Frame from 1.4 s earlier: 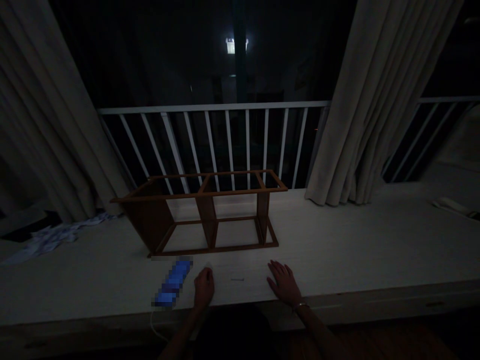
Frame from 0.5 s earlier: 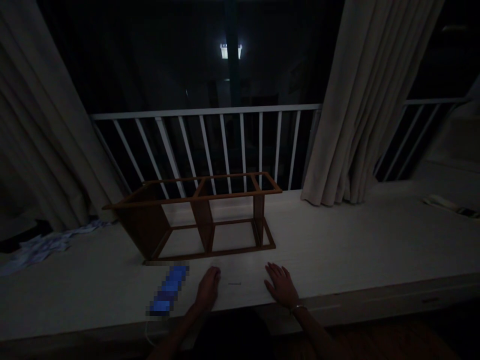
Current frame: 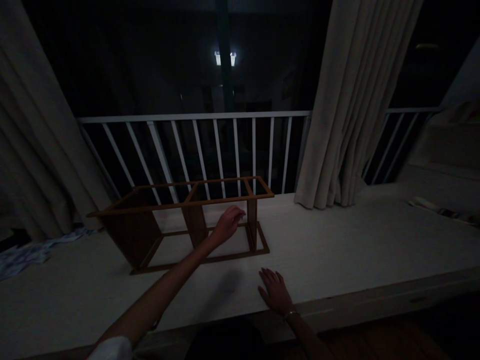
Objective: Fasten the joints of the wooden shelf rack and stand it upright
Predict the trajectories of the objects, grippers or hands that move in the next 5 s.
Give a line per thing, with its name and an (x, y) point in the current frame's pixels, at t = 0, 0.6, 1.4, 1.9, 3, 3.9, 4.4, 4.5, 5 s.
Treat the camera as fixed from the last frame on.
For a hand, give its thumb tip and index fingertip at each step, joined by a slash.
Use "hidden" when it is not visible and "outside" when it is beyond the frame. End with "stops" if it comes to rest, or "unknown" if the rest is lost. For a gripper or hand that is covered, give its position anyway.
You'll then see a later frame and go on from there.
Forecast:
small metal hex key: (227, 290) (227, 290) (227, 290) (227, 290) (227, 290) (233, 297) (236, 301) (238, 301) (255, 231)
small screw: (245, 214) (254, 191) (257, 193) (257, 195) hidden hidden hidden hidden hidden
left hand: (242, 217)/(246, 217) (253, 191)/(256, 190) (256, 194)/(258, 193) (253, 200)/(260, 195) (257, 195)/(258, 196) stops
right hand: (262, 289)/(260, 273) (263, 287)/(261, 272) (262, 287)/(261, 272) (262, 287)/(261, 272) (263, 288)/(261, 273) (233, 293)/(232, 289) (237, 292)/(236, 296) (241, 289)/(238, 294) (259, 222)/(256, 221)

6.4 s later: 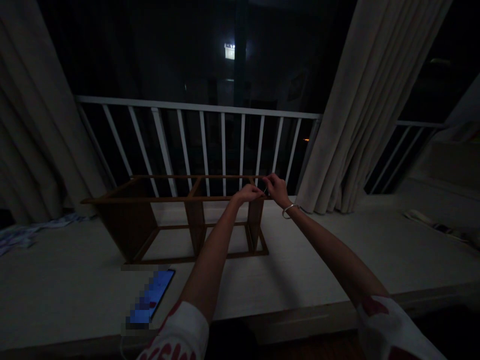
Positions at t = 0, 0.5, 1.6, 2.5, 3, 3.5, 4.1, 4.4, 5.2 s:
small metal hex key: (265, 187) (265, 188) (256, 183) (255, 183) (255, 184) (257, 183) (259, 182) (260, 182) (264, 183)
right hand: (266, 179)/(266, 182) (265, 181)/(265, 183) (259, 186)/(260, 186) (260, 184)/(261, 185) (258, 184)/(260, 185) (259, 188)/(261, 185) (265, 187)/(263, 185) stops

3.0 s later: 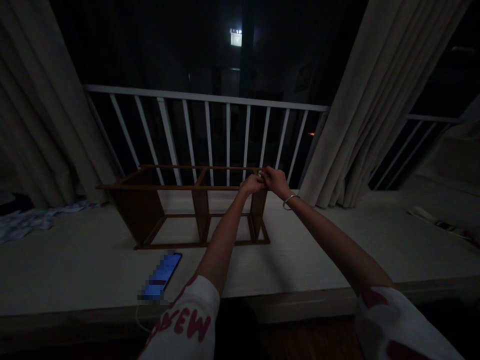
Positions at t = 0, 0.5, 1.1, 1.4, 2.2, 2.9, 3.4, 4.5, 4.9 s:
small metal hex key: (260, 174) (261, 173) (264, 172) (265, 172) (268, 174) (270, 178) stops
right hand: (263, 174)/(264, 175) (264, 178)/(266, 175) (270, 177)/(268, 175) (270, 177)/(268, 175) (270, 177)/(273, 174) (273, 184)/(270, 183) (272, 181)/(267, 179) stops

